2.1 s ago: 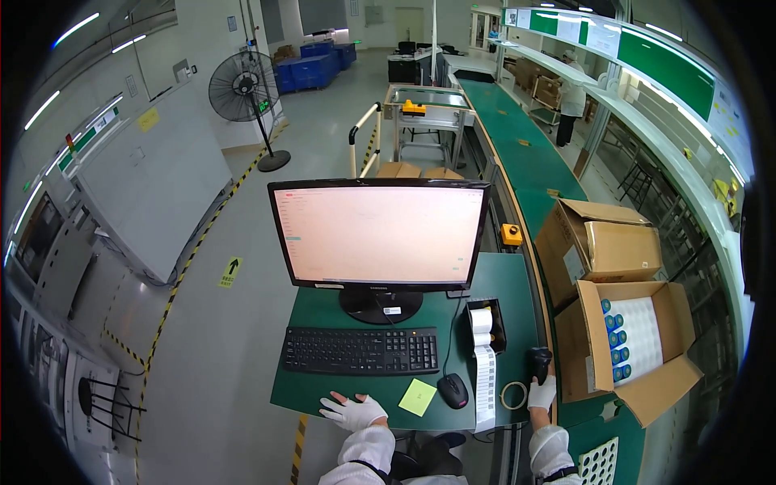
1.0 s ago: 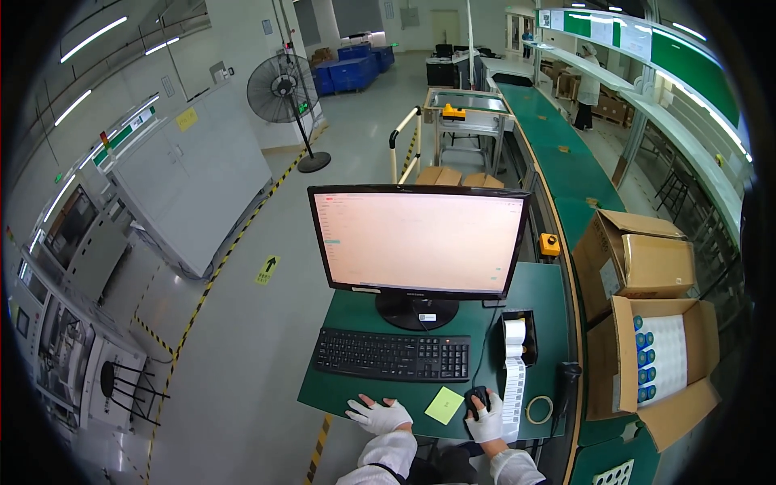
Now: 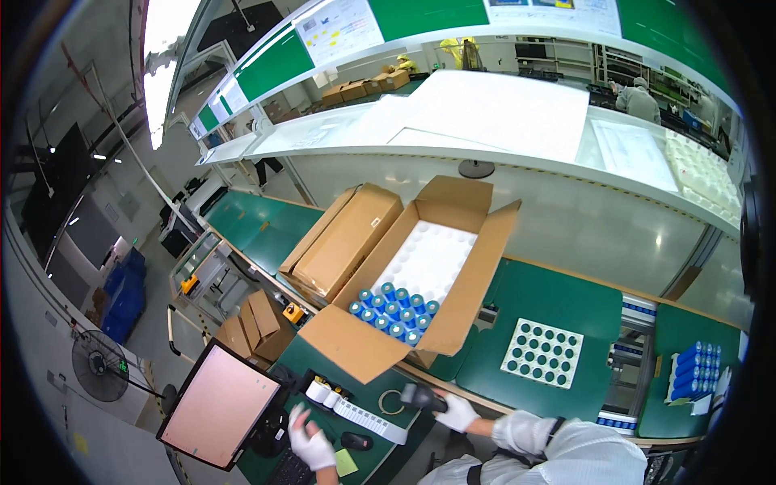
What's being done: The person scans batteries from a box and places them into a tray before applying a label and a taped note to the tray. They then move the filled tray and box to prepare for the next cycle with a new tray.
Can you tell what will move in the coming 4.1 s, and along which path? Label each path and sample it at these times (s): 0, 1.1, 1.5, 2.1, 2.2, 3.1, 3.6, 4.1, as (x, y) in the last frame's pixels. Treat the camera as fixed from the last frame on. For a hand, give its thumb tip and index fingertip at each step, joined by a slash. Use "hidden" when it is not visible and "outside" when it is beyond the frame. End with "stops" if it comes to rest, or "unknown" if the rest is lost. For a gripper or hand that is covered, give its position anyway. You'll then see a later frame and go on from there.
black handheld barcode scanner: (422, 398) (594, 347) (594, 347) (592, 345) (596, 352) (600, 346) (607, 347) (620, 346)
blue cylindrical battery: (432, 309) (432, 309) (435, 307) (430, 287) (428, 291) (457, 274) (541, 327) (551, 347)
left hand: (316, 425)/(310, 416) (434, 319)/(427, 309) (435, 318)/(429, 305) (429, 294)/(415, 279) (428, 299)/(416, 283) (451, 279)/(457, 275) (538, 307)/(544, 322) (551, 358)/(552, 338)
right hand: (435, 413)/(437, 391) (488, 321)/(497, 292) (436, 326)/(464, 307) (567, 361)/(582, 345) (575, 374)/(596, 358) (583, 374)/(589, 365) (584, 383)/(588, 376) (582, 383)/(582, 380)

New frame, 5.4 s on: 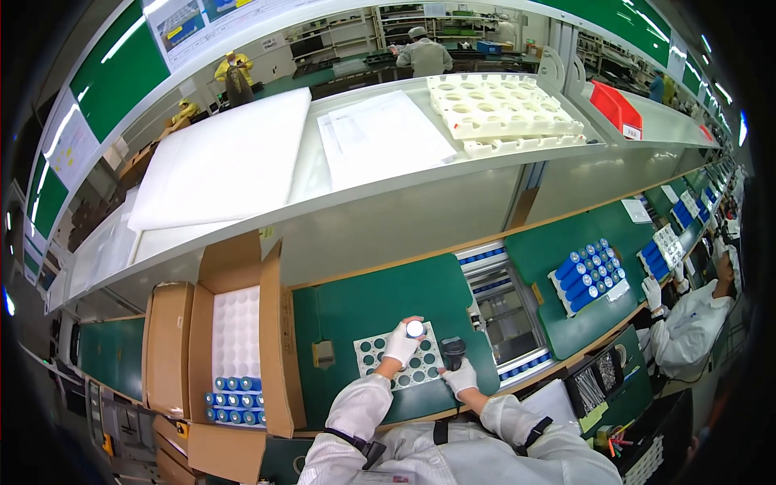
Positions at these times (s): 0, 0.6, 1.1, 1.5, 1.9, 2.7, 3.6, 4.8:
black handheld barcode scanner: (452, 354) (452, 354) (444, 353) (483, 322) (470, 317) (467, 320) (470, 344) (434, 401)
blue cylindrical battery: (259, 401) (259, 401) (259, 401) (257, 394) (255, 390) (221, 383) (353, 352) (400, 380)
left hand: (425, 336)/(420, 320) (429, 334)/(421, 319) (430, 332)/(419, 312) (257, 352)/(256, 347) (272, 388)/(271, 385) (223, 399)/(229, 386) (362, 349)/(350, 341) (406, 382)/(400, 367)
right hand: (439, 370)/(453, 363) (439, 372)/(454, 362) (446, 369)/(456, 359) (476, 338)/(486, 326) (465, 337)/(474, 324) (462, 342)/(475, 322) (462, 365)/(466, 358) (434, 420)/(440, 407)

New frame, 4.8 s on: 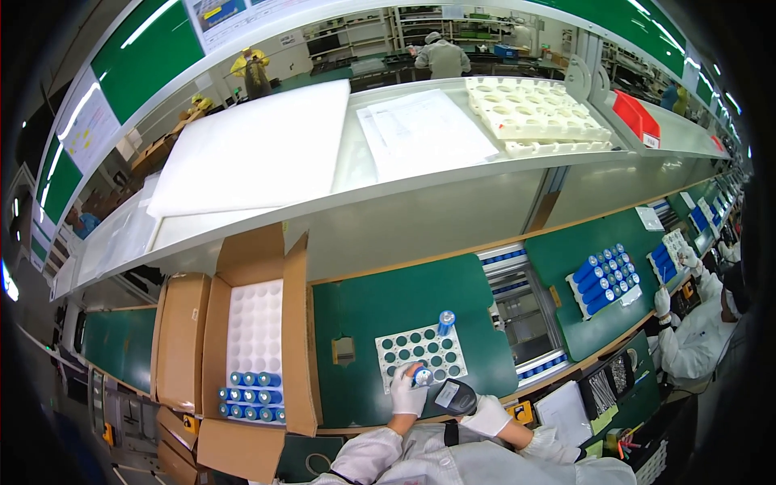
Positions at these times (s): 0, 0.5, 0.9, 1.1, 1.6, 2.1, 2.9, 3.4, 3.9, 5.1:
black handheld barcode scanner: (457, 398) (490, 366) (490, 360) (490, 361) (493, 353) (459, 359) (446, 357) (446, 360) (449, 361) (480, 380)
blue cylindrical battery: (420, 377) (445, 345) (444, 339) (445, 338) stops
blue cylindrical battery: (280, 415) (280, 415) (280, 415) (280, 415) hidden hidden (269, 396) (273, 391) (267, 373) (405, 372)
left hand: (425, 380)/(421, 364) (454, 349)/(443, 335) (450, 344)/(436, 340) (451, 344)/(436, 343) (342, 353)/(338, 340) (294, 407)/(291, 405) (278, 397)/(264, 391) (277, 394)/(270, 386) (256, 362)/(270, 351) (425, 388)/(415, 380)
right hand: (454, 417)/(459, 405) (481, 383)/(481, 376) (480, 378)/(481, 371) (480, 379)/(480, 371) (479, 370)/(483, 362) (449, 376)/(450, 367) (442, 376)/(441, 376) (444, 379)/(442, 377) (440, 380)/(440, 374) (467, 396)/(468, 393)

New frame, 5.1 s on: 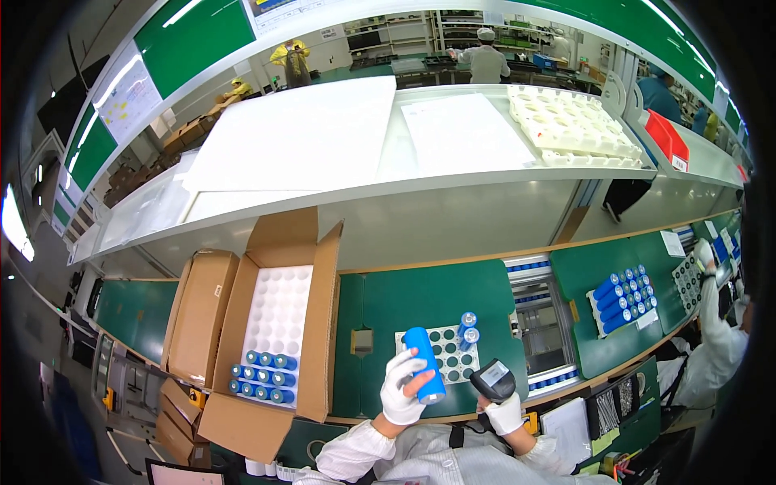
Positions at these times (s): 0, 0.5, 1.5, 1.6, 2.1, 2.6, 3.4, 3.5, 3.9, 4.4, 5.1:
black handheld barcode scanner: (493, 383) (471, 403) (501, 373) (505, 369) (492, 338) (508, 341) (479, 365) (479, 369) (489, 362) (513, 375) (511, 372)
blue cylindrical battery: (424, 365) (432, 364) (465, 365) (466, 363) (469, 357) stops
blue cylindrical battery: (284, 361) (284, 361) (284, 361) (284, 361) (284, 361) (284, 361) (271, 360) (269, 359) (259, 358) (382, 360) (397, 346)
left hand: (440, 384)/(433, 374) (437, 378)/(437, 363) (468, 373)/(465, 356) (472, 368)/(467, 352) (472, 363)/(459, 358) (458, 377)/(447, 364) (297, 352)/(297, 349) (285, 354)/(283, 349) (276, 368)/(275, 344) (369, 337)/(384, 345) (423, 354)/(403, 332)
right hand: (479, 399)/(480, 396) (460, 420)/(463, 410) (485, 390)/(486, 391) (490, 383)/(491, 383) (475, 351)/(479, 351) (491, 355)/(496, 354) (459, 378)/(465, 368) (459, 381)/(466, 370) (469, 377)/(474, 366) (497, 391)/(499, 380) (496, 390)/(499, 378)

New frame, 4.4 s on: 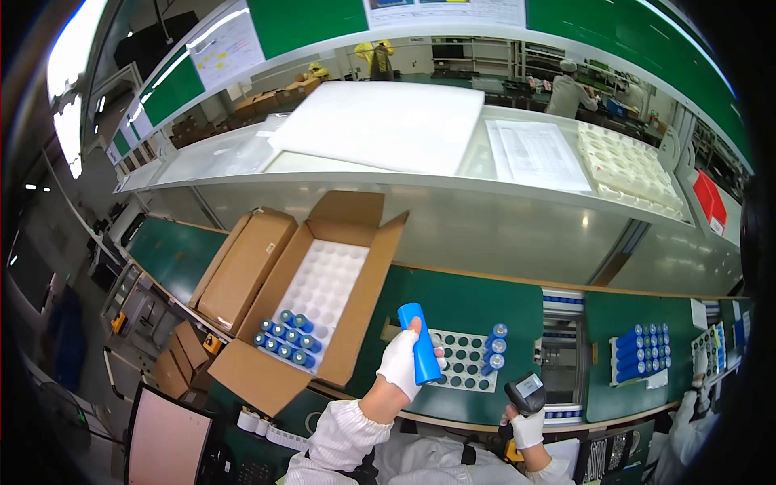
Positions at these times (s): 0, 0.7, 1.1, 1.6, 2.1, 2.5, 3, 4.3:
black handheld barcode scanner: (526, 395) (526, 392) (516, 405) (480, 418) (512, 387) (514, 371) (510, 365) (507, 380)
blue cylindrical battery: (420, 343) (439, 330) (451, 353) (460, 377) (484, 391) (486, 387) (484, 381) (492, 380)
blue cylindrical battery: (310, 343) (310, 343) (310, 343) (310, 343) (310, 343) (310, 343) (310, 343) (285, 337)
left hand: (413, 319)/(423, 331) (459, 345)/(447, 320) (455, 375)/(463, 366) (459, 388)/(468, 372) (481, 399)/(489, 381) (488, 392)/(483, 380) (483, 392)/(470, 385) (262, 325)/(269, 325)
right hand: (507, 407)/(512, 398) (507, 406)/(513, 395) (496, 418)/(501, 409) (473, 436)/(481, 424) (491, 397)/(494, 395) (492, 383)/(499, 379) (490, 375)/(497, 371) (489, 391)/(495, 383)

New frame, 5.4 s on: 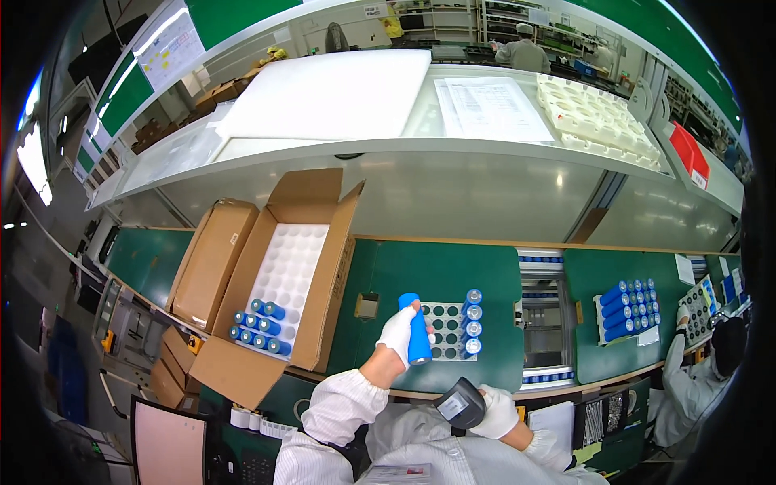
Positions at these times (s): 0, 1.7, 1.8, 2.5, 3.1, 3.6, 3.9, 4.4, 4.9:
black handheld barcode scanner: (461, 405) (501, 394) (501, 395) (499, 381) (467, 369) (470, 369) (471, 366) (466, 376) (487, 382)
blue cylindrical battery: (415, 329) (452, 299) stops
blue cylindrical battery: (279, 347) (279, 347) (279, 347) (279, 347) (279, 347) (277, 346) (253, 327) (335, 314) (408, 307)
left hand: (415, 301)/(420, 311) (459, 309)/(449, 291) (460, 310)/(450, 291) (452, 331)/(453, 312) (288, 352)/(268, 328) (282, 350)/(264, 334) (239, 319)/(239, 314) (323, 278)/(343, 284) (408, 275)/(411, 273)
right hand: (461, 414)/(469, 399) (484, 406)/(499, 399) (484, 406)/(499, 399) (484, 395)/(492, 383) (456, 384)/(462, 374) (460, 384)/(465, 374) (460, 382)/(465, 371) (455, 394)/(462, 382) (473, 398)/(482, 388)

